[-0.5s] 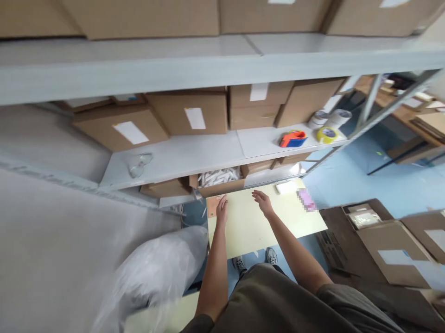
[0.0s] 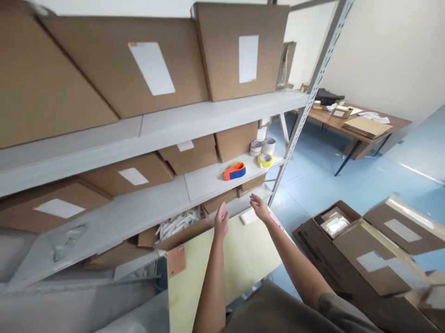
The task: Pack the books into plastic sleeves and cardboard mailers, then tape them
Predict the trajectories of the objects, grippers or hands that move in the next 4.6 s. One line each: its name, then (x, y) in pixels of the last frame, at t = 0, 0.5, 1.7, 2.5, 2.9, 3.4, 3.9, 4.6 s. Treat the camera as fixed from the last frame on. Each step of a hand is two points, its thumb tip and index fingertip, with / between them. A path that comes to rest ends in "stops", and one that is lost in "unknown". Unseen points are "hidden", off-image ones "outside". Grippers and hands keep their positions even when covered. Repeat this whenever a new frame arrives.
orange and blue tape dispenser: (235, 171) (235, 170) (267, 239) (271, 240) stops
left hand: (229, 208)/(225, 201) (229, 208)/(222, 203) (231, 253)/(229, 248) outside outside outside outside outside
right hand: (249, 200)/(249, 193) (235, 174)/(234, 170) (271, 246)/(268, 240) (173, 292)/(166, 278) outside outside outside outside

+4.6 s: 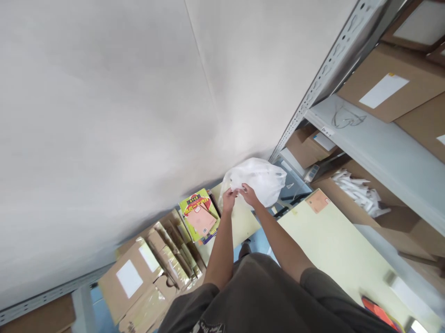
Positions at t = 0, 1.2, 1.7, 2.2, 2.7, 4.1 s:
orange and blue tape dispenser: (380, 314) (380, 314) (380, 314) (380, 314) (380, 314) (384, 292)
clear plastic sleeve: (237, 191) (367, 264) (352, 263) (321, 248) (318, 247) (314, 244)
left hand: (238, 188)/(239, 188) (345, 247)/(338, 240) (333, 238)/(329, 233) (318, 230)/(321, 224) (305, 240)/(308, 225) (303, 240)/(307, 226)
right hand: (239, 189)/(239, 190) (409, 291)/(401, 297) (390, 294)/(389, 306) (343, 275)/(354, 276) (344, 284)/(351, 278) (377, 297)/(375, 290)

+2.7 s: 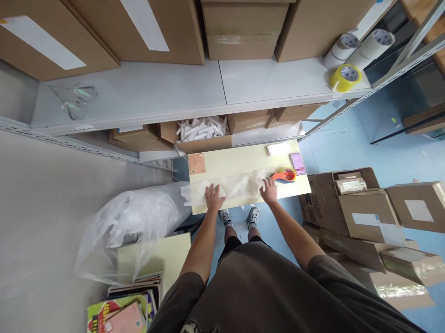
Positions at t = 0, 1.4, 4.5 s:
small pink book: (197, 164) (197, 164) (206, 190)
orange and blue tape dispenser: (283, 176) (275, 165) (277, 166)
left hand: (225, 197)/(218, 185) (226, 198)/(219, 186) (205, 197)/(202, 196)
right hand: (263, 188)/(263, 179) (277, 171)/(275, 168) (215, 199)/(210, 193)

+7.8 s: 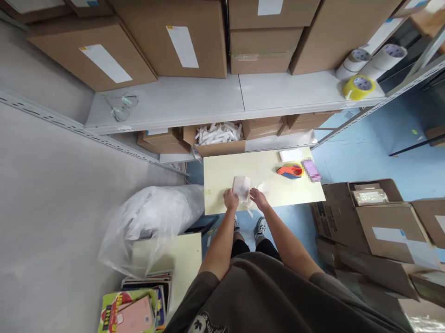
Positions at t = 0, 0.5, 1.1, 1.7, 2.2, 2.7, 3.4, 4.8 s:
small pink book: (241, 187) (243, 185) (241, 184) (211, 165) stops
clear plastic sleeve: (245, 191) (245, 187) (241, 187) (211, 168) stops
left hand: (236, 195)/(234, 189) (245, 194)/(242, 187) (241, 200)/(243, 191) (216, 179)/(215, 171) (224, 170)/(223, 165) (262, 167)/(256, 162) (198, 301)/(187, 294) outside
right hand: (253, 189)/(250, 189) (248, 184)/(246, 186) (249, 186)/(247, 187) (217, 165)/(216, 167) (243, 164)/(242, 161) (288, 167)/(284, 163) (214, 277)/(206, 259) outside

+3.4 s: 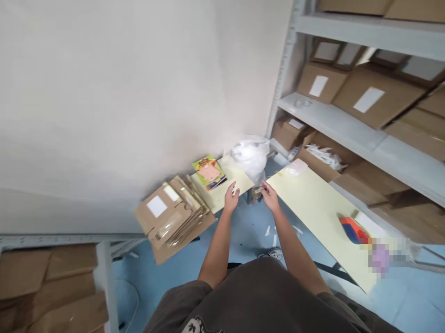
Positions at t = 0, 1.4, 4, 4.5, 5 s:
cardboard mailer with white label: (160, 209) (139, 221) (332, 188) (328, 184) (328, 186)
left hand: (239, 188)/(236, 182) (133, 237)/(135, 232) (313, 182)/(316, 170) (317, 181)/(316, 173) (316, 177)/(318, 176)
right hand: (259, 187)/(259, 181) (168, 216)/(171, 206) (333, 208)/(336, 202) (326, 204)/(337, 201) (327, 203)/(333, 202)

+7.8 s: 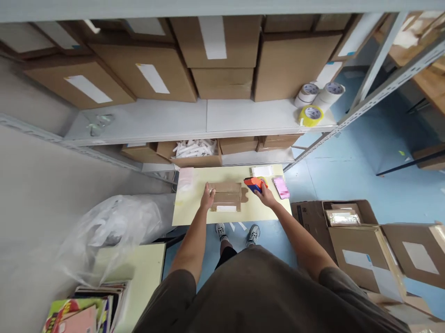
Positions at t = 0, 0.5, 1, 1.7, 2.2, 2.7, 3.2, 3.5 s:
orange and blue tape dispenser: (255, 185) (228, 194) (229, 194) (226, 193) (225, 195) (224, 194) (230, 194) (241, 194)
cardboard mailer with white label: (227, 196) (222, 199) (217, 203) (223, 204) stops
right hand: (255, 190)/(257, 184) (222, 199)/(227, 196) (224, 199)/(227, 196) (221, 198)/(227, 196) (220, 199)/(224, 196) (218, 199)/(222, 197) (224, 199)/(232, 196) (234, 198)/(244, 196)

